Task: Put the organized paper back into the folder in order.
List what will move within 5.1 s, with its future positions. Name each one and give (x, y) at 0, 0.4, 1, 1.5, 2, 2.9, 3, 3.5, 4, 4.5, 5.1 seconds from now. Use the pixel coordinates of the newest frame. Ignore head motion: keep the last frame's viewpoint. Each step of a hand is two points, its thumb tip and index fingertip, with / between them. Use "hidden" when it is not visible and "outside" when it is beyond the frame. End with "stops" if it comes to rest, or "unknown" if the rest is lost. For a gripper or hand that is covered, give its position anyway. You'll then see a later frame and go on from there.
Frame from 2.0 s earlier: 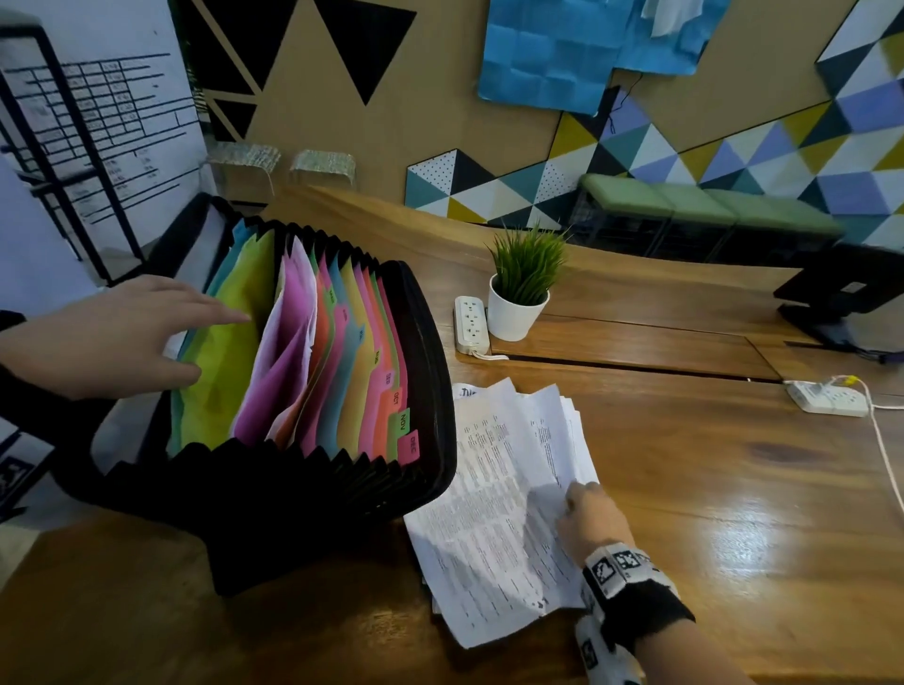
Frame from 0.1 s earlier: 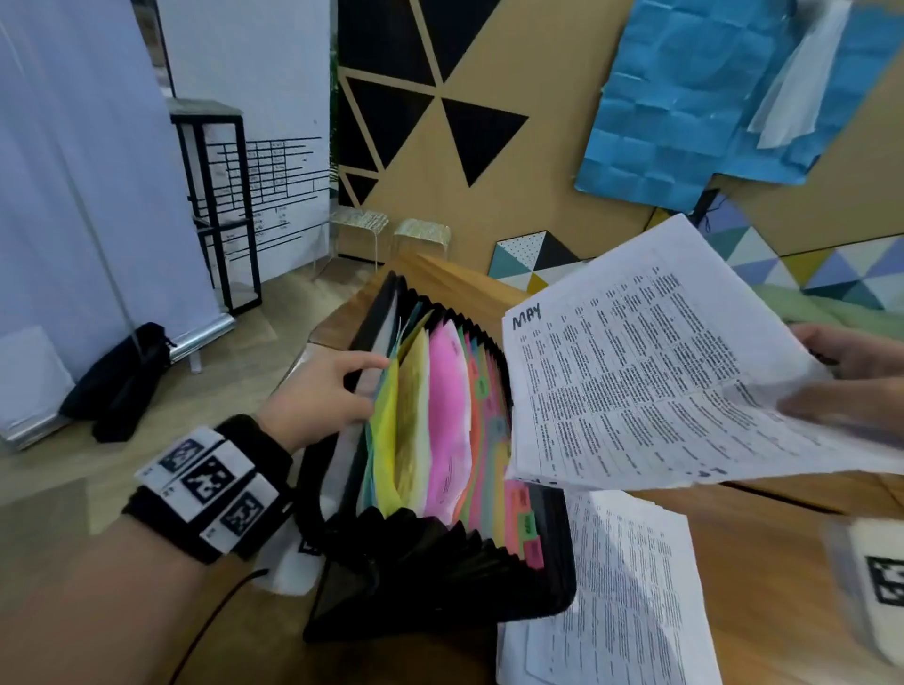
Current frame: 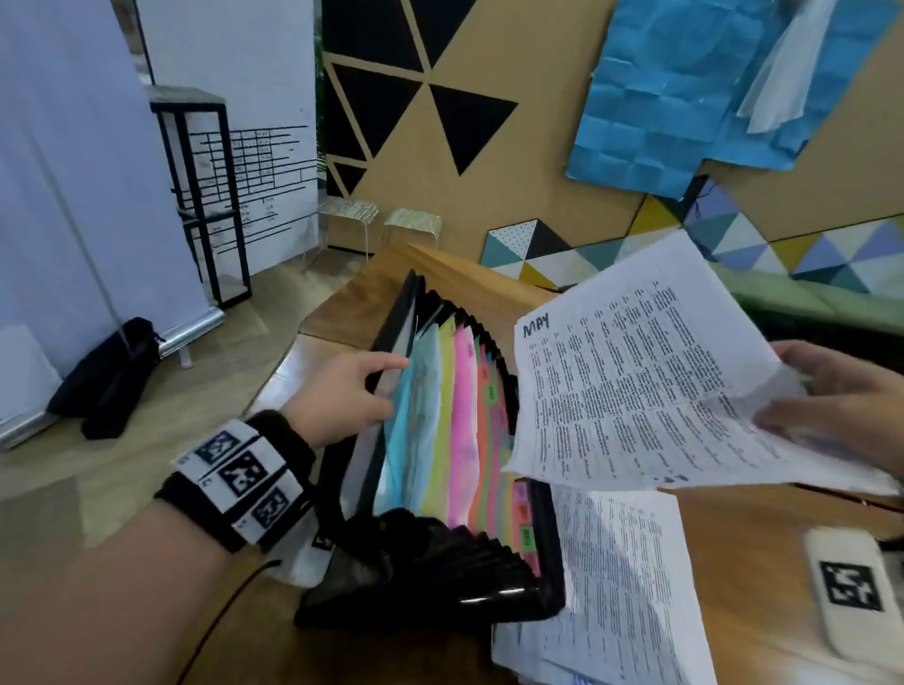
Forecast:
black accordion folder with colored dividers: hidden (415, 485) (411, 485) (410, 488) (407, 494) (422, 480) (431, 472) (440, 469) (451, 453) (461, 443) (479, 442)
printed papers marked May: hidden (641, 514) (645, 551) (616, 539) (576, 457) (593, 418) (599, 396) (584, 361) (698, 372) (657, 452) (599, 391)

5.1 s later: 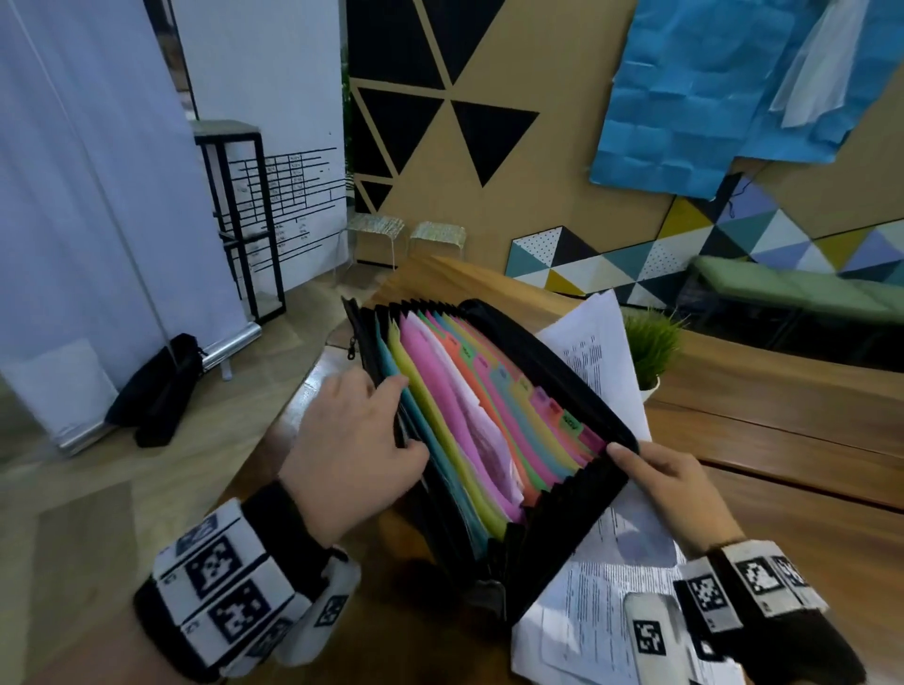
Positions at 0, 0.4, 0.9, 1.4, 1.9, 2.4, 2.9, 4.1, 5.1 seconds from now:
black accordion folder with colored dividers: (487, 445) (487, 443) (489, 446) (506, 448) (490, 465) (492, 468) (486, 460) (499, 430) (507, 438)
printed papers marked May: (607, 395) (607, 388) (615, 393) (739, 221) (516, 304) (455, 293) (497, 346) (486, 413) hidden
left hand: (426, 426)/(407, 362) (448, 453)/(494, 390) (457, 449)/(479, 415) (486, 422)/(449, 440) (484, 421)/(455, 439) (472, 422)/(478, 418) (463, 410)/(453, 411) (467, 384)/(489, 369) (471, 406)/(507, 387)
right hand: (604, 444)/(598, 466) (616, 449)/(601, 466) (618, 445)/(611, 463) (781, 254)/(762, 210) (569, 357)/(533, 320) (527, 332)/(484, 310) (537, 359)/(492, 338) (529, 443)/(520, 417) (554, 450)/(536, 440)

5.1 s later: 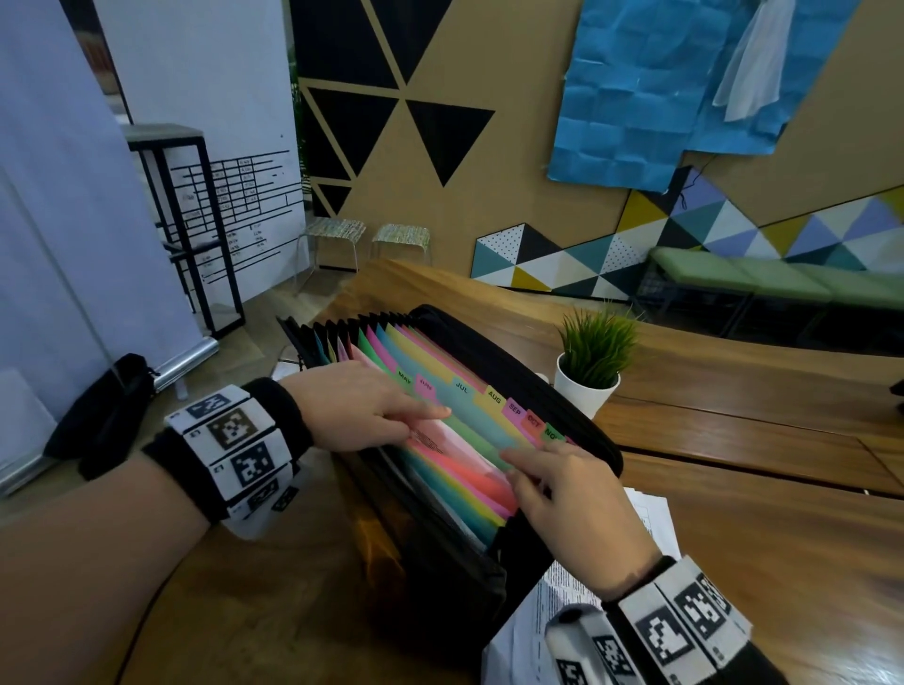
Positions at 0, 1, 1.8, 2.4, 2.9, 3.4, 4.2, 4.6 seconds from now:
black accordion folder with colored dividers: (459, 459) (456, 455) (470, 464) (447, 468) (423, 467) (436, 466) (409, 443) (436, 476)
printed papers marked June: (558, 600) (558, 600) (558, 600) (687, 648) outside (542, 662) (563, 579) (667, 227)
left hand: (419, 427)/(458, 402) (420, 445)/(425, 449) (424, 397)/(412, 446) (382, 411)/(379, 461) (366, 406)/(352, 457) (351, 501)/(394, 475) (316, 436)/(364, 426) (320, 465)/(342, 481)
right hand: (506, 471)/(489, 460) (497, 470)/(470, 452) (631, 668)/(699, 658) (731, 663)/(741, 664) outside/(679, 664) (647, 663)/(668, 653) (741, 641)/(752, 667) (754, 271)/(780, 285)

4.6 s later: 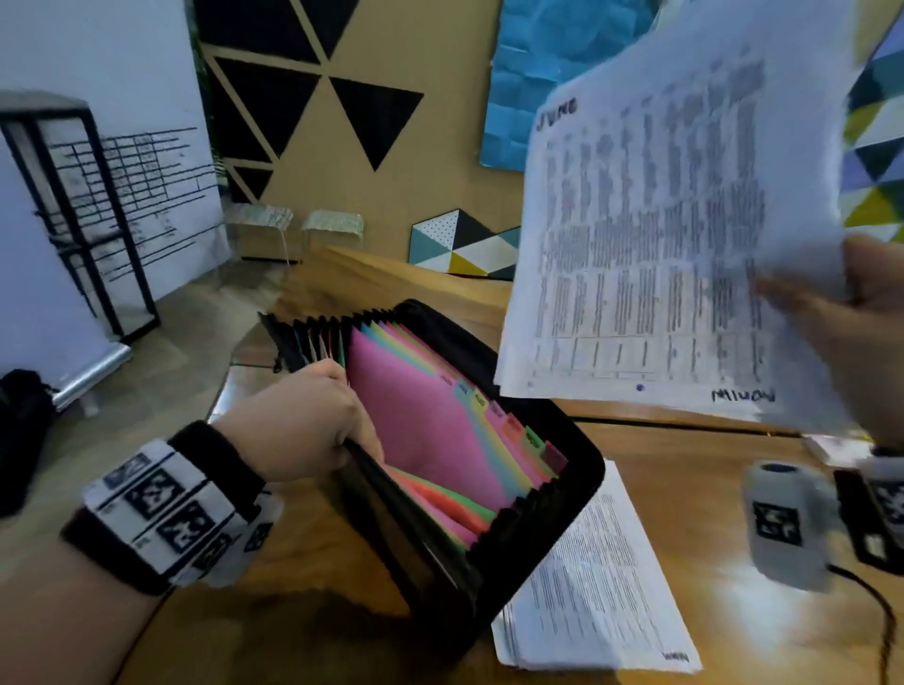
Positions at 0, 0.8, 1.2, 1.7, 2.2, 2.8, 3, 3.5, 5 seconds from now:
black accordion folder with colored dividers: (452, 466) (428, 480) (418, 471) (414, 463) (415, 467) (412, 480) (420, 468) (418, 453) (434, 501)
printed papers marked June: (671, 226) (426, 360) (361, 400) (381, 440) (389, 489) (393, 531) hidden hidden hidden
printed papers with dense table: (593, 586) (593, 586) (593, 586) (593, 586) (593, 586) (593, 586) (593, 586) (605, 565) (434, 364)
left hand: (333, 470)/(360, 483) (370, 466)/(388, 442) (360, 471)/(382, 447) (344, 496)/(355, 484) (328, 511)/(322, 506) (327, 528)/(330, 530) (348, 523)/(334, 520) (326, 461)/(335, 474) (364, 461)/(409, 443)
right hand: (747, 264)/(761, 275) (523, 344)/(545, 351) (461, 449)/(475, 438) (456, 460)/(422, 437) (633, 446)/(633, 445) (587, 610)/(649, 586) (591, 615)/(665, 579) (676, 615)/(687, 609) (523, 374)/(517, 361)

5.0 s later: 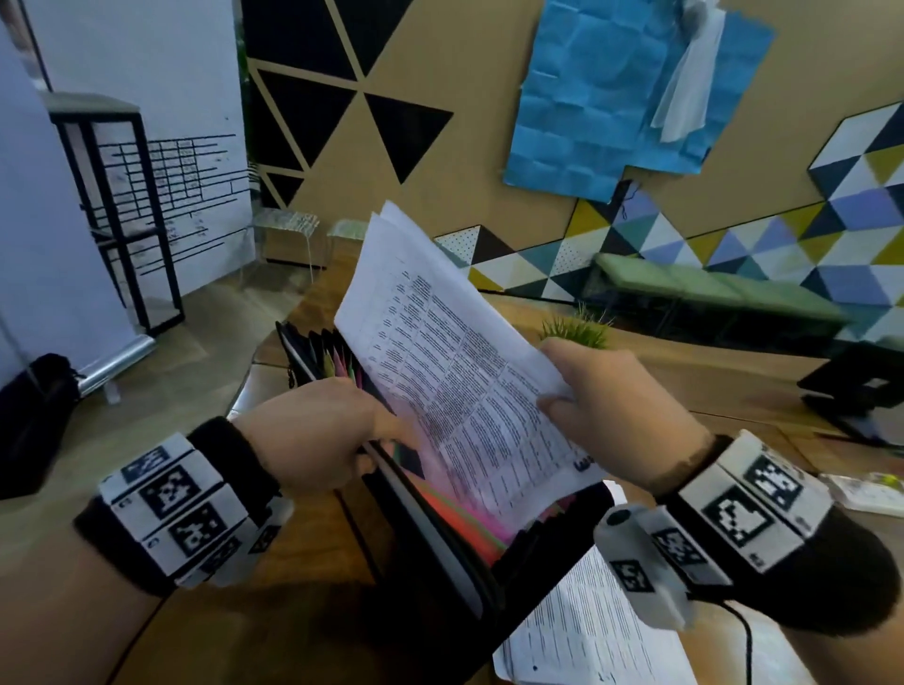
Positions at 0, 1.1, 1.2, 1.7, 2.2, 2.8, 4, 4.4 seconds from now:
black accordion folder with colored dividers: (445, 508) (432, 487) (428, 483) (424, 494) (444, 480) (449, 483) (458, 474) (455, 486)
printed papers with dense table: (459, 374) (404, 468) (414, 469) (406, 484) (397, 500) hidden hidden hidden
printed papers marked August: (586, 628) (586, 628) (586, 628) (586, 628) (586, 628) (599, 593) (766, 492) (679, 260)
left hand: (379, 464)/(424, 450) (367, 474)/(393, 459) (365, 480)/(381, 472) (323, 510)/(329, 507) (380, 550)/(433, 473) (438, 447)/(462, 405) (404, 475)/(405, 474) (396, 472)/(407, 471)
right hand: (540, 390)/(535, 378) (477, 510)/(464, 527) (459, 493)/(461, 507) (607, 630)/(659, 627) unknown

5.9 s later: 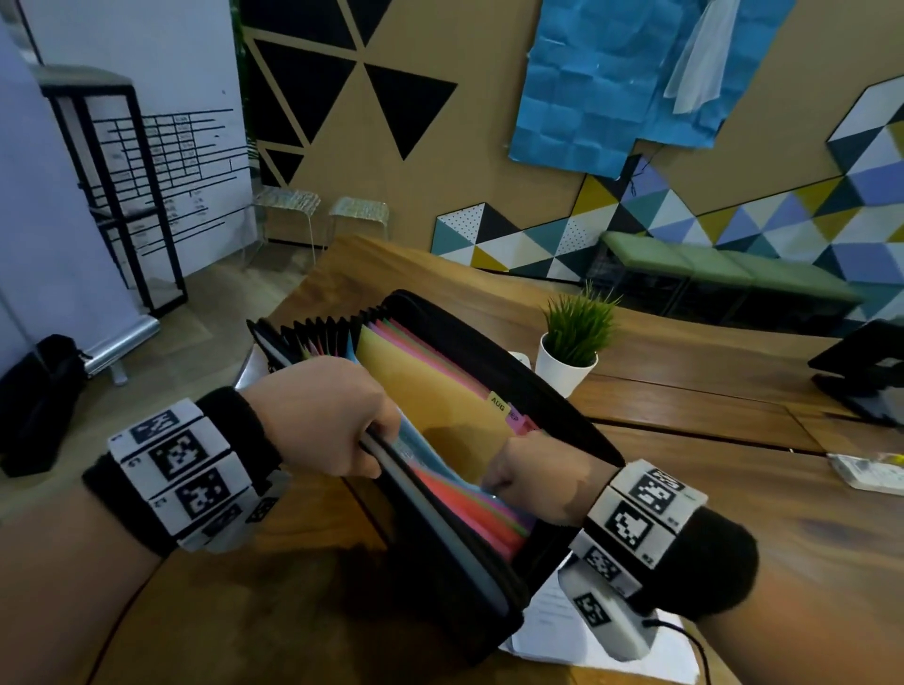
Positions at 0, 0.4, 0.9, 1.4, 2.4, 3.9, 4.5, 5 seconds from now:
black accordion folder with colored dividers: (445, 459) (441, 456) (434, 463) (437, 463) (438, 463) (451, 451) (453, 441) (444, 435)
printed papers marked August: (438, 466) (424, 467) (433, 490) (434, 486) hidden hidden hidden hidden
left hand: (391, 466)/(388, 452) (379, 471)/(436, 413) (359, 492)/(428, 382) (360, 487)/(428, 380) (364, 488)/(405, 418) (380, 460)/(450, 390) (405, 450)/(452, 413) (383, 445)/(397, 442)
right hand: (501, 483)/(494, 502) (566, 419)/(558, 422) (609, 611)/(652, 595) (610, 602)/(666, 596) (617, 627)/(669, 599) (520, 490)/(508, 450) (537, 483)/(513, 468) (629, 520)/(658, 520)

